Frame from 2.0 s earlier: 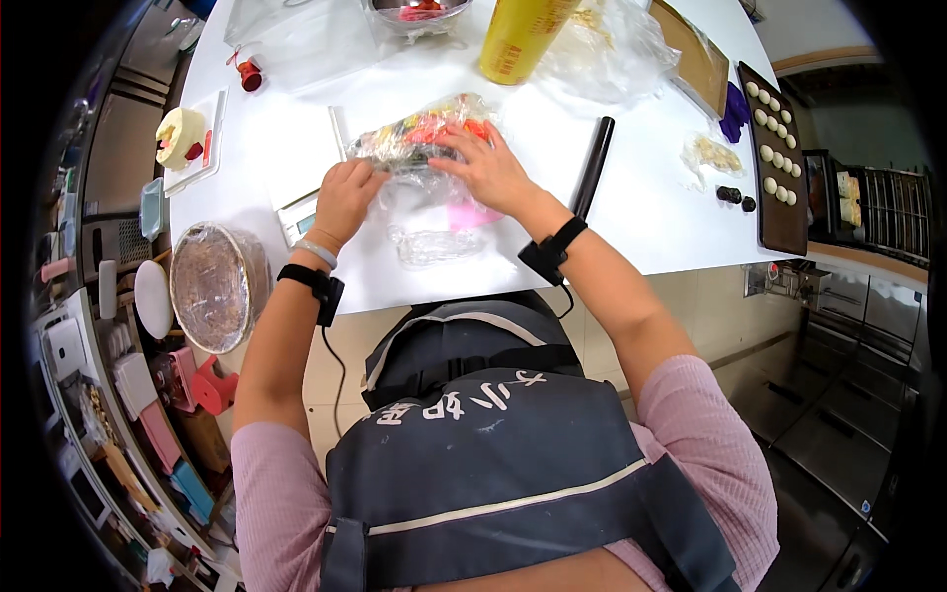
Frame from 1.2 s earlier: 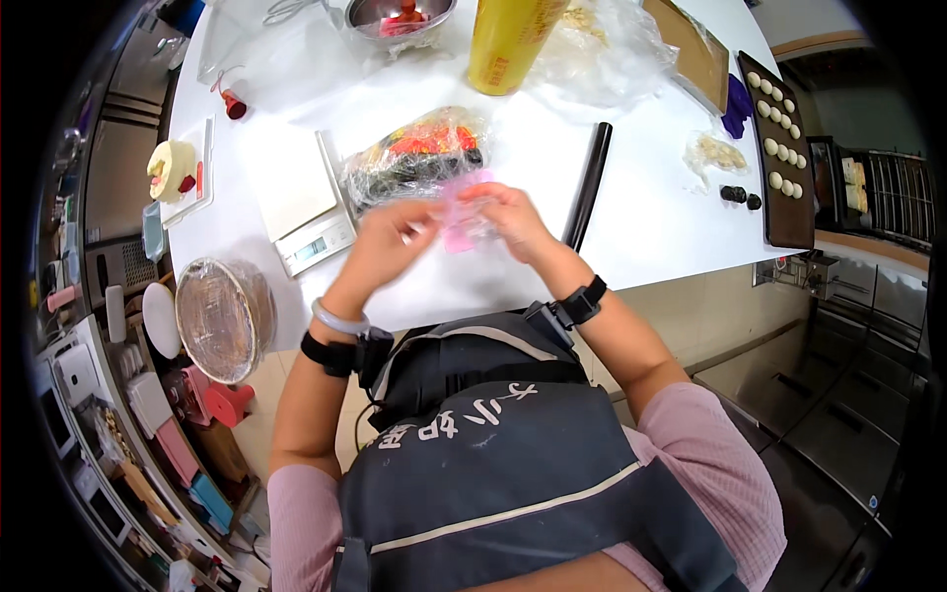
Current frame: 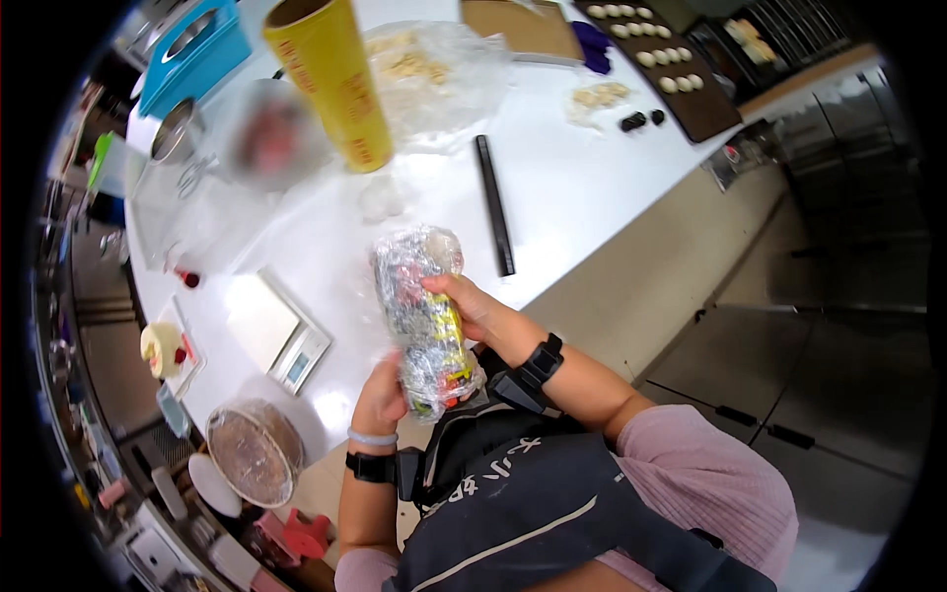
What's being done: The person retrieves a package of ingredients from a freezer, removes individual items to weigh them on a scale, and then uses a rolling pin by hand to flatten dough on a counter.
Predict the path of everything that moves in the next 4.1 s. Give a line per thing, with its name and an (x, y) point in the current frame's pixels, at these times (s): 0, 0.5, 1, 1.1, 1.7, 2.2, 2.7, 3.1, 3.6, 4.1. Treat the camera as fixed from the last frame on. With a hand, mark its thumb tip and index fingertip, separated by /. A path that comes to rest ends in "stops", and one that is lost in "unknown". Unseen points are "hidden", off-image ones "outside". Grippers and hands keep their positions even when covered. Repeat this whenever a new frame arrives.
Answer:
colorful plastic-wrapped package: (425, 321) (648, 293) (779, 279) (785, 263) (819, 231) (833, 205) (823, 193) (820, 198) (819, 198) (817, 234)
stainless steel freezer door: hidden hidden hidden hidden (820, 193) (820, 193) (815, 200) (802, 215) (800, 167) (804, 167)
left hand: (395, 339)/(425, 332) (633, 292)/(633, 289) (779, 280)/(768, 270) (786, 260)/(776, 255) (823, 217)/(819, 218) (832, 181)/(828, 182) (833, 190)/(826, 194) (828, 194)/(824, 200) (829, 140)/(826, 137) (835, 140)/(830, 131)
right hand: (423, 275)/(398, 280) (686, 279)/(667, 261) (784, 268)/(781, 277) (794, 264)/(783, 273) (821, 234)/(810, 230) (835, 208)/(827, 205) (824, 195)/(816, 194) (821, 200)/(814, 198) (819, 198)/(814, 199) (811, 236)/(814, 235)

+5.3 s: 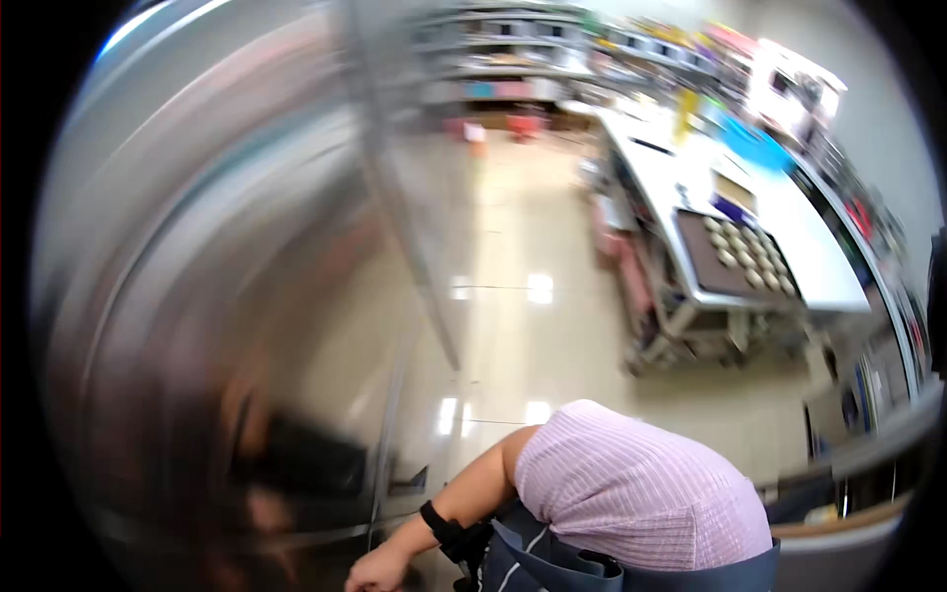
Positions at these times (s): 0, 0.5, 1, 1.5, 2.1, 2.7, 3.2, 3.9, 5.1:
pale dough piece: hidden (699, 198) (699, 198) (699, 198) (699, 198) (685, 188) (667, 179) (667, 192) (659, 170)
left hand: outside (500, 276)/(487, 260) (535, 180)/(547, 192) (604, 155)/(609, 162) (632, 152)/(635, 159) (647, 155)/(649, 156) (648, 166)/(655, 162) (647, 168)/(654, 165) (646, 172)/(654, 171)
right hand: outside (502, 285)/(481, 282) (596, 209)/(600, 204) (697, 203)/(702, 205) (720, 218)/(723, 221) (685, 195)/(688, 192) (665, 186)/(669, 184) (670, 197)/(672, 199) (662, 183)/(675, 183)

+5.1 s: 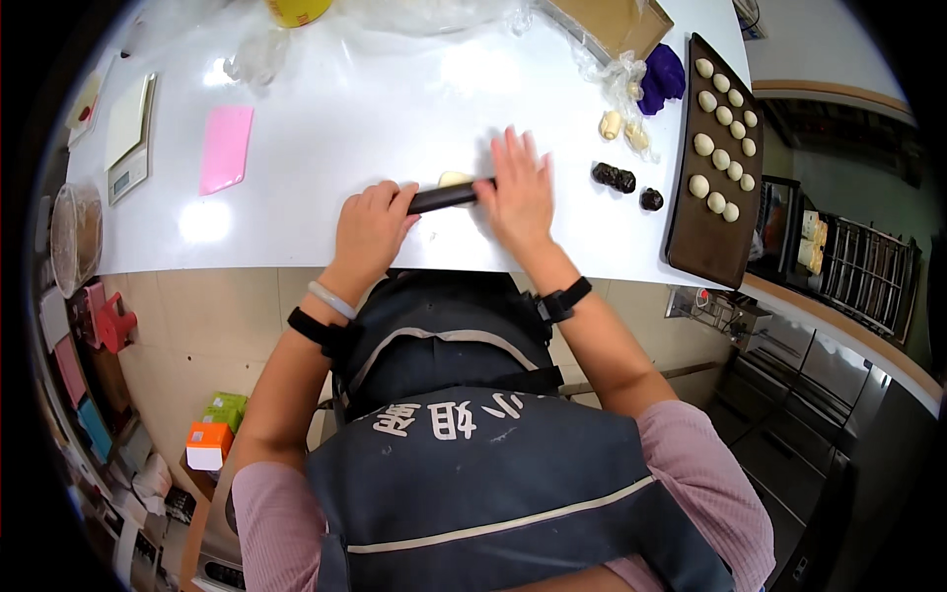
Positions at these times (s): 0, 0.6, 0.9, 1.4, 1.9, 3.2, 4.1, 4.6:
black rolling pin: (444, 197) (442, 159) (443, 190) (437, 224) (442, 201) (451, 213) (297, 136) (299, 134)
pale dough piece: (456, 186) (458, 182) (455, 186) (453, 183) (459, 188) (465, 187) (448, 96) (448, 96)
left hand: (414, 220)/(415, 186) (416, 140)/(402, 96) (413, 195)/(405, 148) (403, 240)/(401, 217) (427, 216)/(412, 164) (419, 230)/(422, 192) (272, 199)/(258, 175) (275, 196)/(261, 172)
right hand: (479, 184)/(501, 140) (471, 139)/(498, 101) (479, 193)/(493, 156) (458, 175)/(469, 172) (490, 204)/(509, 168) (498, 205)/(519, 174) (586, 105)/(610, 99) (487, 183)/(485, 165)

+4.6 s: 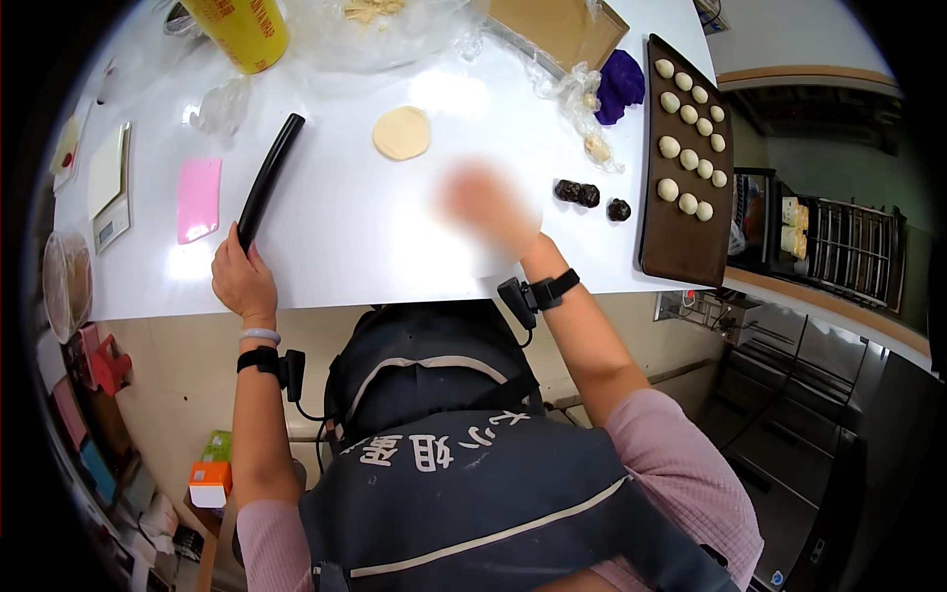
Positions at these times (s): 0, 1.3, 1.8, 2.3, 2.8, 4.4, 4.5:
black rolling pin: (265, 184) (267, 183) (297, 188) (402, 214) (402, 210) (426, 226) (427, 243)
pale dough piece: hidden hidden hidden (416, 226) (417, 213) (425, 240) (426, 245)
left hand: (249, 244)/(234, 222) (250, 244)/(237, 222) (271, 245)/(261, 219) (371, 204)/(343, 165) (378, 194)/(359, 156) (389, 242)/(378, 204) (389, 266)/(382, 237)
right hand: (449, 213)/(446, 196) (437, 218)/(436, 191) (391, 270)/(395, 219) (427, 181)/(456, 138) (423, 194)/(431, 151) (418, 214)/(430, 193) (411, 229)/(424, 215)

